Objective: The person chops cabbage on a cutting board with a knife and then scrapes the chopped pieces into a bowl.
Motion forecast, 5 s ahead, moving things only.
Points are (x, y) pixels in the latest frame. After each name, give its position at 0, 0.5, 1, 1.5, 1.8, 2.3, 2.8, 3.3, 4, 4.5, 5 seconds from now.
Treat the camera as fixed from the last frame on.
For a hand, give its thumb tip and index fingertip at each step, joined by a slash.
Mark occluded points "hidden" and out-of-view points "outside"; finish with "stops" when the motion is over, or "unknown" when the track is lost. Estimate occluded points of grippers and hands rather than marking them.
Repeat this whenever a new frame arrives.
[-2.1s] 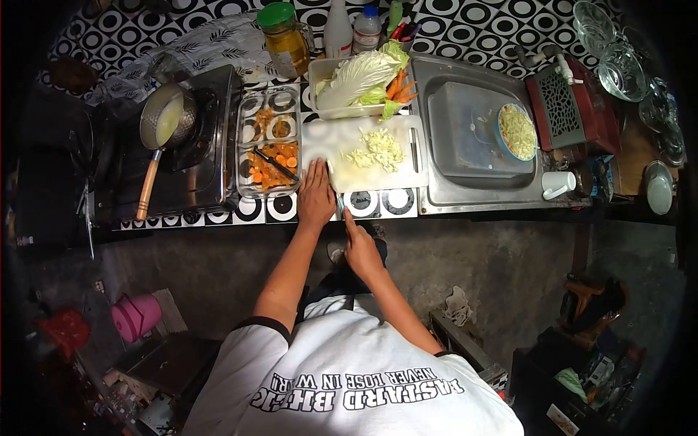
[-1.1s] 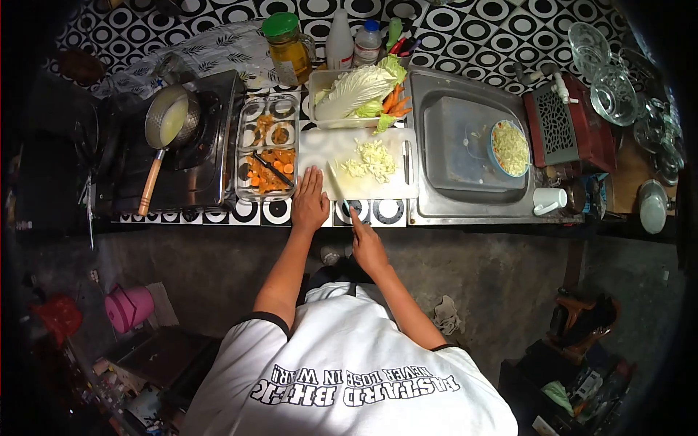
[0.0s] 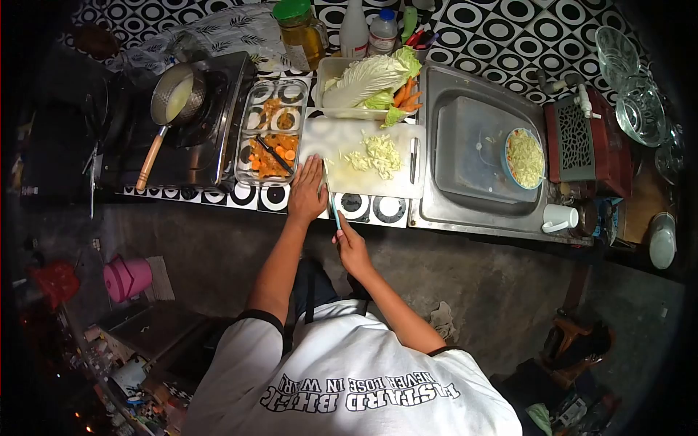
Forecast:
knife with light blue handle: (332, 198) (330, 199) (328, 199) (328, 196) (339, 199) (358, 199) (353, 203) (343, 201) (332, 205) stops
left hand: (323, 185)/(320, 159) (322, 185)/(320, 159) (321, 180)/(322, 159) (321, 180)/(321, 160) (322, 182)/(321, 159) (321, 169)/(323, 161) stops
right hand: (338, 231)/(339, 210) (336, 230)/(337, 210) (334, 230)/(338, 211) (333, 223)/(337, 203) (344, 230)/(347, 208) (365, 229)/(366, 210) (365, 232)/(364, 211) (352, 230)/(352, 210) (337, 232)/(341, 214) stops

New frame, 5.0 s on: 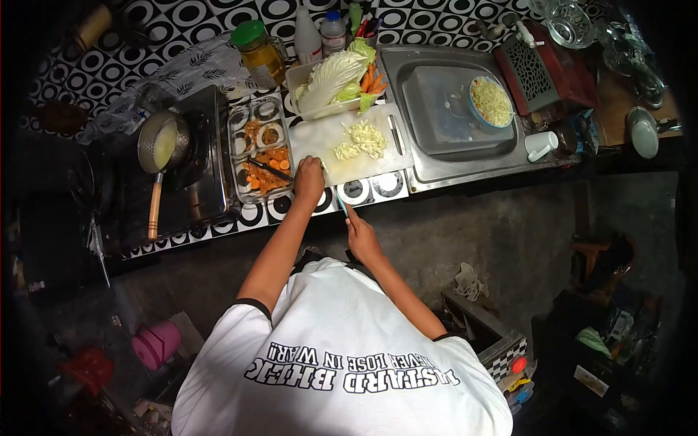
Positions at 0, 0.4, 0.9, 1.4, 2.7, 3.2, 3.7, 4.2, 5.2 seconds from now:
knife with light blue handle: (339, 198) (336, 199) (333, 200) (333, 197) (341, 191) (365, 179) (379, 181) (371, 176) (417, 140)
right hand: (348, 221)/(347, 202) (343, 223)/(343, 204) (338, 225)/(339, 207) (340, 222)/(341, 206) (356, 210)/(352, 194) (383, 196)/(376, 179) (400, 200)/(393, 183) (388, 189)/(382, 179) (407, 158)/(419, 163)

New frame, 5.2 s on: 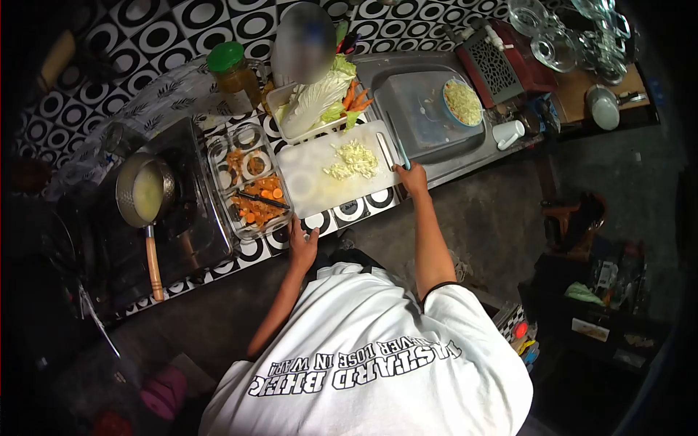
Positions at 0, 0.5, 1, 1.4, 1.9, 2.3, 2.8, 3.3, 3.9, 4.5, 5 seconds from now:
knife with light blue handle: (399, 148) (420, 192) (422, 188) (432, 187) (470, 177) (495, 162) (509, 145) (478, 135) (488, 130) (489, 124) (484, 124)
white plastic cutting board: (339, 169) (359, 193) (367, 195) (381, 200) (421, 196) (447, 174) (452, 126) (452, 119) (450, 127) (449, 128) (443, 129)
pile of chopped cabbage: (353, 160) (374, 191) (380, 193) (392, 197) (434, 191) (462, 167) (465, 117) (468, 106) (475, 112) (474, 107) (470, 106)
left hand: (315, 229)/(294, 211) (306, 223)/(299, 216) (310, 225)/(309, 223) (331, 234)/(326, 230) (366, 234)/(369, 228) (403, 189)/(401, 183) (426, 143)/(423, 138) (438, 141)/(432, 136) (448, 159)/(437, 154) (445, 163)/(437, 157) (436, 162)/(428, 157)
right hand: (393, 168)/(403, 170) (411, 211)/(417, 214) (413, 210)/(417, 212) (427, 209)/(431, 211) (468, 198)/(470, 200) (497, 181)/(498, 184) (517, 173)/(519, 157) (492, 156)/(488, 140) (502, 138)/(496, 128) (500, 133)/(496, 121) (498, 134)/(494, 123)

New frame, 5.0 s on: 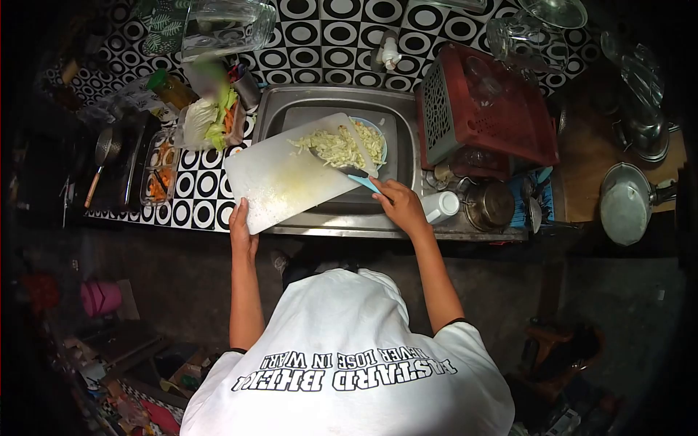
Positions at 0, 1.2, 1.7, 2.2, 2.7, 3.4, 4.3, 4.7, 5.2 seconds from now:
knife with light blue handle: (350, 177) (355, 164) (364, 163) (370, 153) (375, 151) (389, 150) (376, 181) (360, 182) (372, 165)
white plastic cutting board: (300, 171) (303, 171) (302, 173) (303, 172) (304, 169) (302, 166) (294, 158) (292, 153) (290, 149)
pile of chopped cabbage: (333, 148) (346, 143) (347, 142) (345, 141) (343, 139) (342, 134) (337, 131) (336, 129) (330, 122)
left hand: (244, 199)/(252, 194) (249, 201)/(257, 196) (248, 203)/(256, 198) (248, 202)/(256, 198) (248, 197)/(257, 193) (246, 197)/(254, 193) (234, 176)/(244, 173) (233, 167)/(244, 165) (228, 165)/(239, 163)
right hand: (376, 196)/(371, 178) (379, 191)/(373, 174) (381, 188)/(379, 172) (390, 180)/(386, 164) (392, 179)/(388, 164) (399, 180)/(398, 165) (365, 204)/(373, 192) (346, 188)/(360, 178) (363, 190)/(373, 177)

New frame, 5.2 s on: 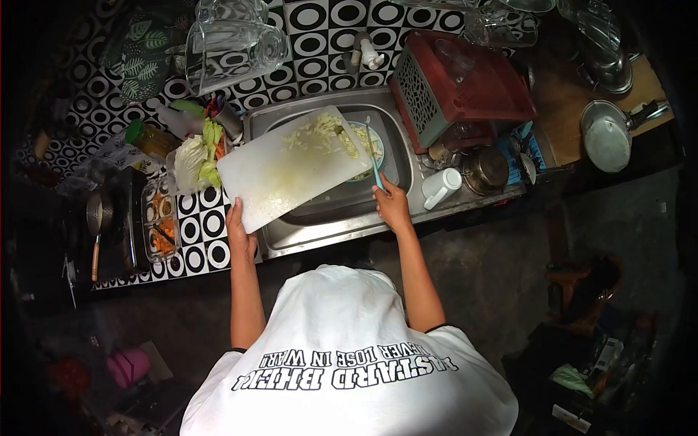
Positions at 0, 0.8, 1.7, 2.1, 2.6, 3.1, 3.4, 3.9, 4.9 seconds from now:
knife with light blue handle: (374, 162) (324, 187) (358, 169) (357, 168) (363, 163) (356, 160) (366, 157) (353, 163) (365, 162)
white plastic cutting board: (292, 167) (319, 178) (306, 193) (304, 193) (301, 194) (302, 193) (298, 194) (291, 190) (282, 187)
pile of chopped cabbage: (325, 132) (345, 141) (349, 142) (351, 145) (354, 145) (359, 143) stops
left hand: (237, 198)/(245, 193) (268, 216)/(273, 208) (260, 237)/(266, 228) unknown
right hand: (372, 188)/(377, 173) (349, 215)/(342, 192) (377, 196)/(372, 175) (377, 194)/(372, 174) (382, 191)/(376, 174) (375, 181)/(369, 164) (382, 178)/(377, 161) (373, 190)/(367, 174) (387, 180)/(383, 161)

